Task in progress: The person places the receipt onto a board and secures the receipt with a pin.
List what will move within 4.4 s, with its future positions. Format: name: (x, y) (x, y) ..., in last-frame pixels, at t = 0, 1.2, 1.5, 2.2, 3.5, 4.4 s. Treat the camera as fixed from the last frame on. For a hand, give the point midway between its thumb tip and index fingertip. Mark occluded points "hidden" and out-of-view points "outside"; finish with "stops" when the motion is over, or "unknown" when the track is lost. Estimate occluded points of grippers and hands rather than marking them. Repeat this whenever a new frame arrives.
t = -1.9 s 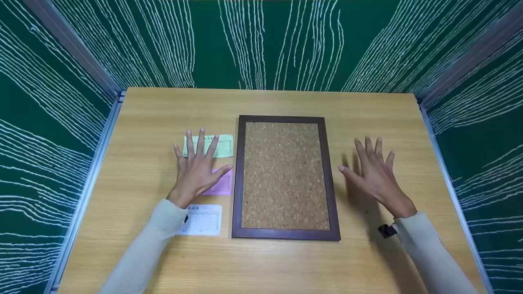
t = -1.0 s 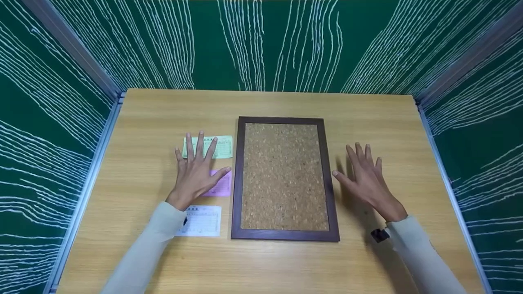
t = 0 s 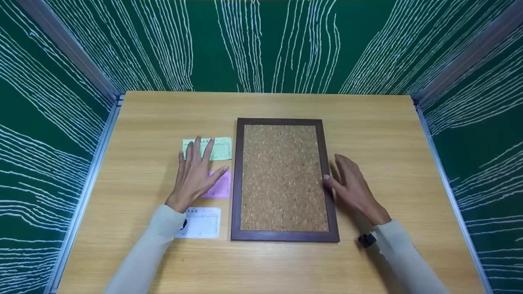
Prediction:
left hand: (230, 152) (223, 149) (222, 148) (215, 146) (201, 142) (196, 140)

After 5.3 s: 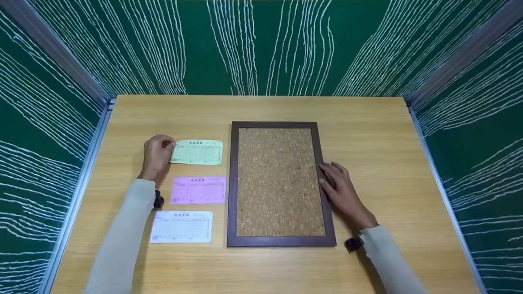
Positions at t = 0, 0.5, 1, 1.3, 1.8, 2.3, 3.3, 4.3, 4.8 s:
green paper receipt: (197, 152) (197, 149) (195, 146) (194, 146) (195, 146) (199, 148) (207, 150) (215, 151) (218, 152)
left hand: (185, 142) (182, 139) (181, 137) (179, 138) (179, 138) (184, 138) (190, 140) (199, 139) (200, 141)

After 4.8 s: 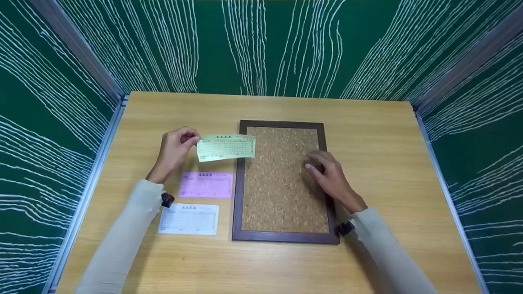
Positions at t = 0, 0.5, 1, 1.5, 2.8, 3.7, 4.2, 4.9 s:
green paper receipt: (226, 148) (234, 148) (242, 148) (247, 149) (265, 152) (278, 152) (280, 154) (283, 152)
left hand: (209, 136) (219, 136) (227, 136) (231, 136) (249, 138) (262, 139) (266, 142) (269, 141)
right hand: (316, 159) (308, 160) (304, 159) (300, 158) (300, 157) (313, 159) stops

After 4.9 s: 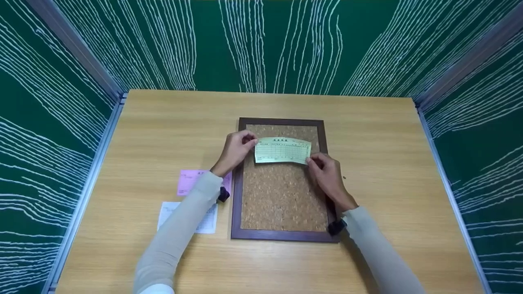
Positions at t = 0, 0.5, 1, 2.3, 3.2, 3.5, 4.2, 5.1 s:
right hand: (317, 157) (319, 156) (319, 154) (318, 153) (318, 152) (318, 153) (318, 152) (341, 153)

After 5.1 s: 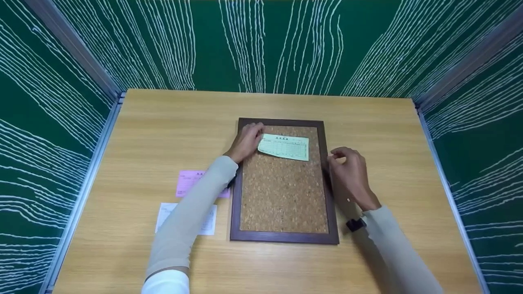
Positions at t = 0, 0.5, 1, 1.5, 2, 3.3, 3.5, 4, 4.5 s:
left hand: (274, 132) (273, 133) (273, 133) (273, 135) (272, 137) (271, 142) stops
right hand: (341, 154) (351, 157) (358, 159) (366, 159) (369, 160) (357, 170) (355, 172) (355, 179) (354, 190)

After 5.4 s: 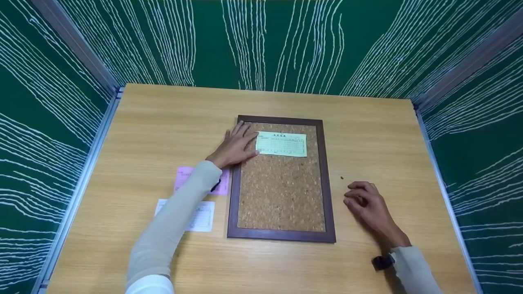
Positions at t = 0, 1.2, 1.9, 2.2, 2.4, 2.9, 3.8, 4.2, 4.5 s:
small red push pin: hidden (345, 197) (346, 193) (346, 191) (345, 189) (344, 185) (335, 172) (331, 164) (329, 161)
right hand: (356, 196) (359, 196) (359, 190) (359, 188) (359, 186) (357, 181) (349, 169) (342, 163) (340, 160)

